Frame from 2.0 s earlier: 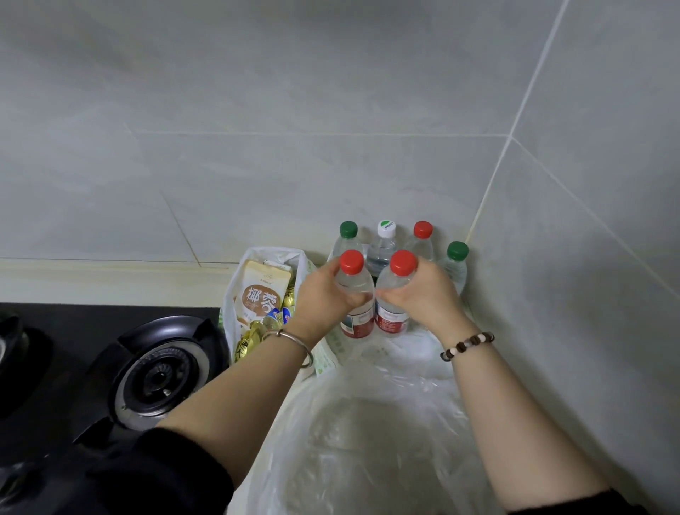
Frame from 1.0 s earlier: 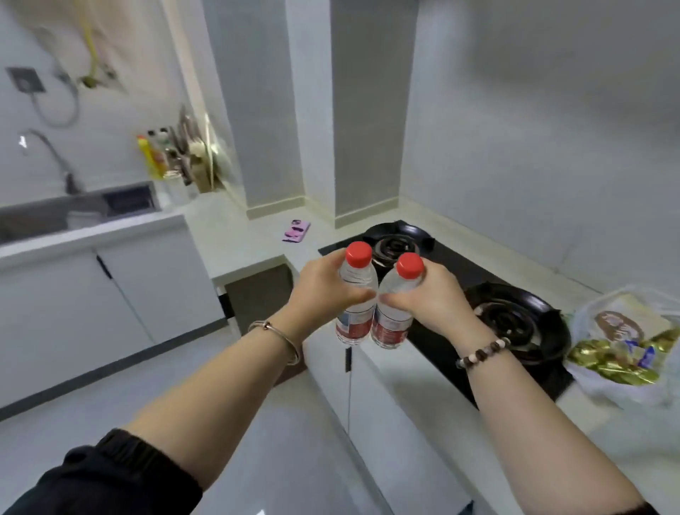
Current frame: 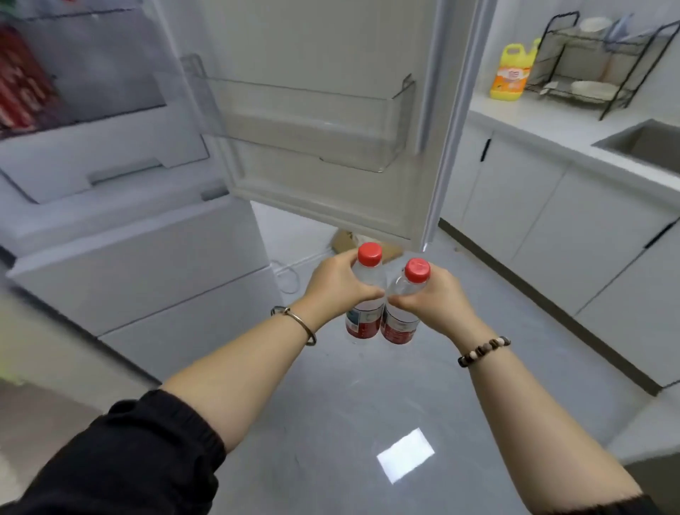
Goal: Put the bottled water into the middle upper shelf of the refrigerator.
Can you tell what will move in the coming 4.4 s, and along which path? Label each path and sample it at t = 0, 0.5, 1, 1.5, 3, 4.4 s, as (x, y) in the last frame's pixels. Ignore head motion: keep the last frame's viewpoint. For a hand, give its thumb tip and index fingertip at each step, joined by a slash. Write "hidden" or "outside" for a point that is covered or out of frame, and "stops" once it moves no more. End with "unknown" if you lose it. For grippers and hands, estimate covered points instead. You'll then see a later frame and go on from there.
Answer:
red-capped water bottle: (367, 292) (216, 261) (40, 142) outside outside outside
red-capped water bottle: (405, 303) (252, 260) (86, 148) outside outside outside
left hand: (386, 292)/(381, 261) (238, 253)/(220, 236) (76, 144)/(46, 124) outside outside outside
right hand: (389, 296)/(399, 285) (243, 258)/(256, 247) (87, 147)/(105, 141) outside outside outside

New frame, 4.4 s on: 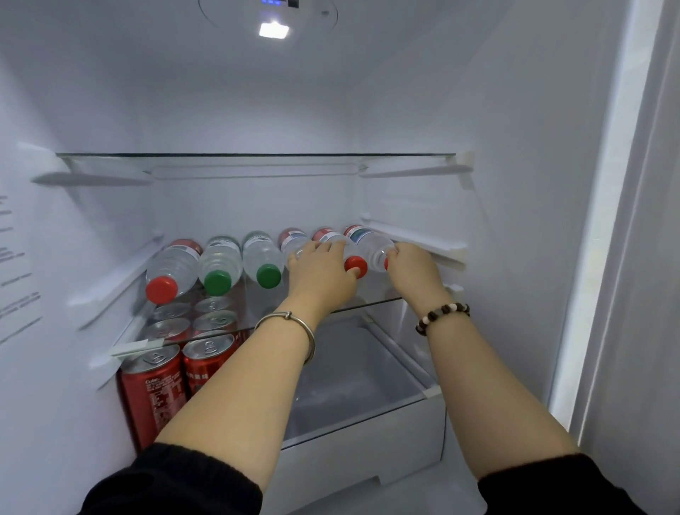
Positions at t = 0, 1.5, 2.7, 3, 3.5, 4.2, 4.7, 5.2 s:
left hand: (355, 263)/(342, 234) (371, 330)/(377, 312) unknown
right hand: (394, 248)/(392, 262) (422, 331)/(429, 304) unknown

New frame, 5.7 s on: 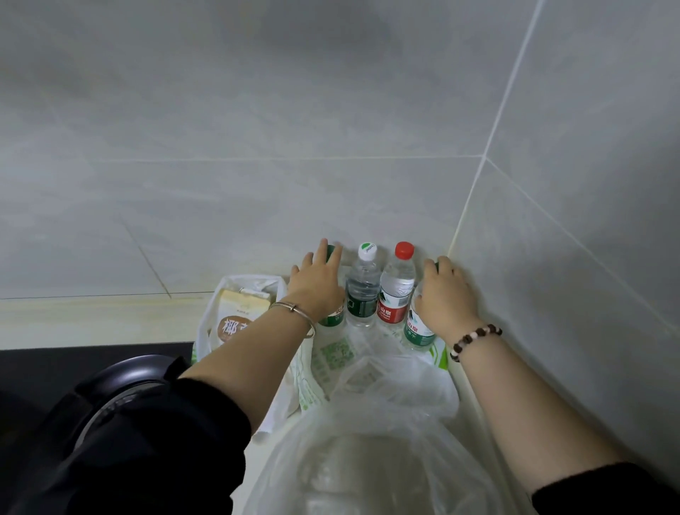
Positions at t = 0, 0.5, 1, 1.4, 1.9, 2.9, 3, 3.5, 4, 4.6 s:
green-capped water bottle: (333, 289) (332, 303) (333, 321) (238, 353) outside hidden hidden hidden hidden hidden
green-capped water bottle: (422, 313) (424, 314) (407, 344) (241, 503) hidden hidden hidden hidden hidden hidden
left hand: (340, 284)/(338, 244) (331, 294)/(329, 283) (318, 302)/(327, 289) (194, 347)/(204, 316) unknown
right hand: (425, 291)/(428, 268) (421, 291)/(425, 280) (409, 293)/(404, 274) (301, 329)/(285, 313) outside unknown

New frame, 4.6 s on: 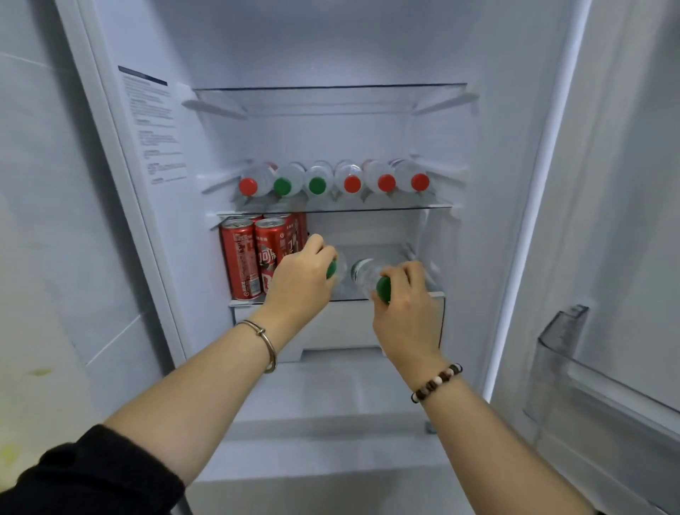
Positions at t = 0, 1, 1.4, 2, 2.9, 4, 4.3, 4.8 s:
green-capped water bottle: (334, 267) (322, 249) (315, 244) (313, 244) (311, 246) hidden hidden hidden
green-capped water bottle: (371, 277) (354, 253) (344, 248) (339, 245) (337, 247) hidden hidden hidden
left hand: (326, 273)/(326, 267) (331, 282)/(336, 252) (325, 280)/(329, 245) (317, 274)/(313, 244) (329, 287)/(330, 258) outside unknown
right hand: (377, 294)/(382, 281) (362, 274)/(372, 262) (350, 269)/(360, 251) (338, 266)/(350, 244) (354, 281)/(367, 262) outside unknown

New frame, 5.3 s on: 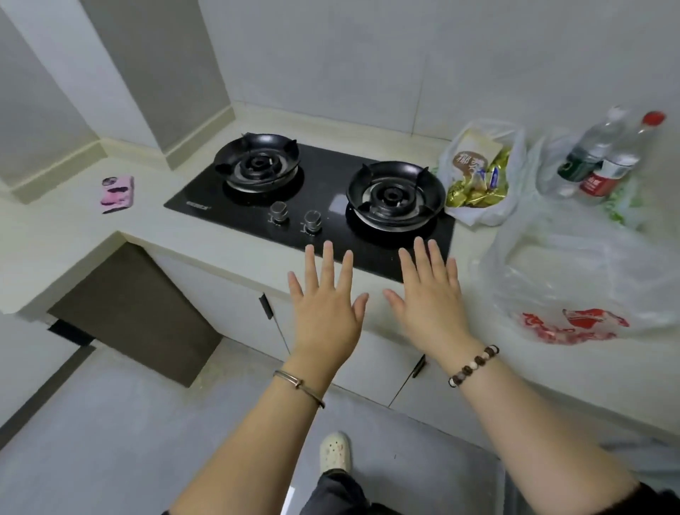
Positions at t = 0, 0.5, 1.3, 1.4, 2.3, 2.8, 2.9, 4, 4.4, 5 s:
white-capped water bottle: (585, 155) (585, 155) (585, 155) (585, 155) (582, 156) (585, 153) (589, 141) (224, 239) outside hidden
red-capped water bottle: (618, 160) (618, 160) (618, 160) (618, 160) (610, 167) (623, 151) (630, 138) (273, 212) (38, 368) outside
left hand: (366, 288)/(346, 247) (420, 209)/(413, 181) (588, 147)/(583, 115) (596, 149)/(592, 116) (605, 141)/(602, 124) (608, 134)/(610, 120) (612, 122)/(616, 103) (241, 215)/(207, 189) outside unknown
right hand: (386, 284)/(404, 243) (438, 206)/(466, 183) (605, 161)/(640, 136) (620, 155)/(653, 131) (612, 153)/(625, 135) (624, 132)/(640, 118) (630, 118)/(650, 101) (251, 209)/(253, 176) outside unknown

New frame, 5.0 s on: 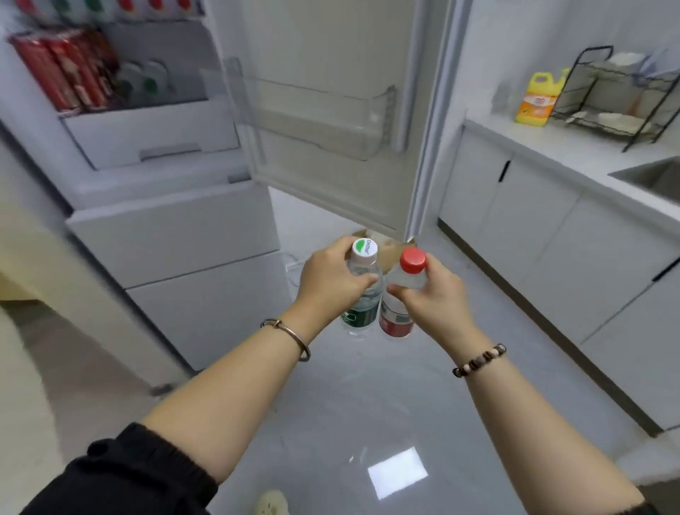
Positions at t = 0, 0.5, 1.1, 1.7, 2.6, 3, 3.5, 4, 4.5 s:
white-capped water bottle: (362, 287) (177, 202) (121, 81) (130, 39) (147, 49) (156, 64) (159, 67) stops
red-capped water bottle: (402, 293) (217, 213) (158, 95) (156, 50) (170, 55) (180, 68) (180, 67) stops
left hand: (376, 276)/(369, 249) (191, 194)/(178, 172) (134, 79)/(115, 59) (139, 44)/(124, 24) (159, 61)/(154, 42) (166, 87)/(164, 73) (174, 89)/(173, 71) (177, 84)/(169, 67) (174, 82)/(170, 68)
right hand: (387, 283)/(399, 257) (203, 204)/(217, 187) (148, 96)/(154, 76) (152, 53)/(157, 35) (178, 57)/(189, 49) (188, 84)/(192, 67) (193, 85)/(195, 70) (191, 81)/(194, 67) (196, 76)/(199, 63)

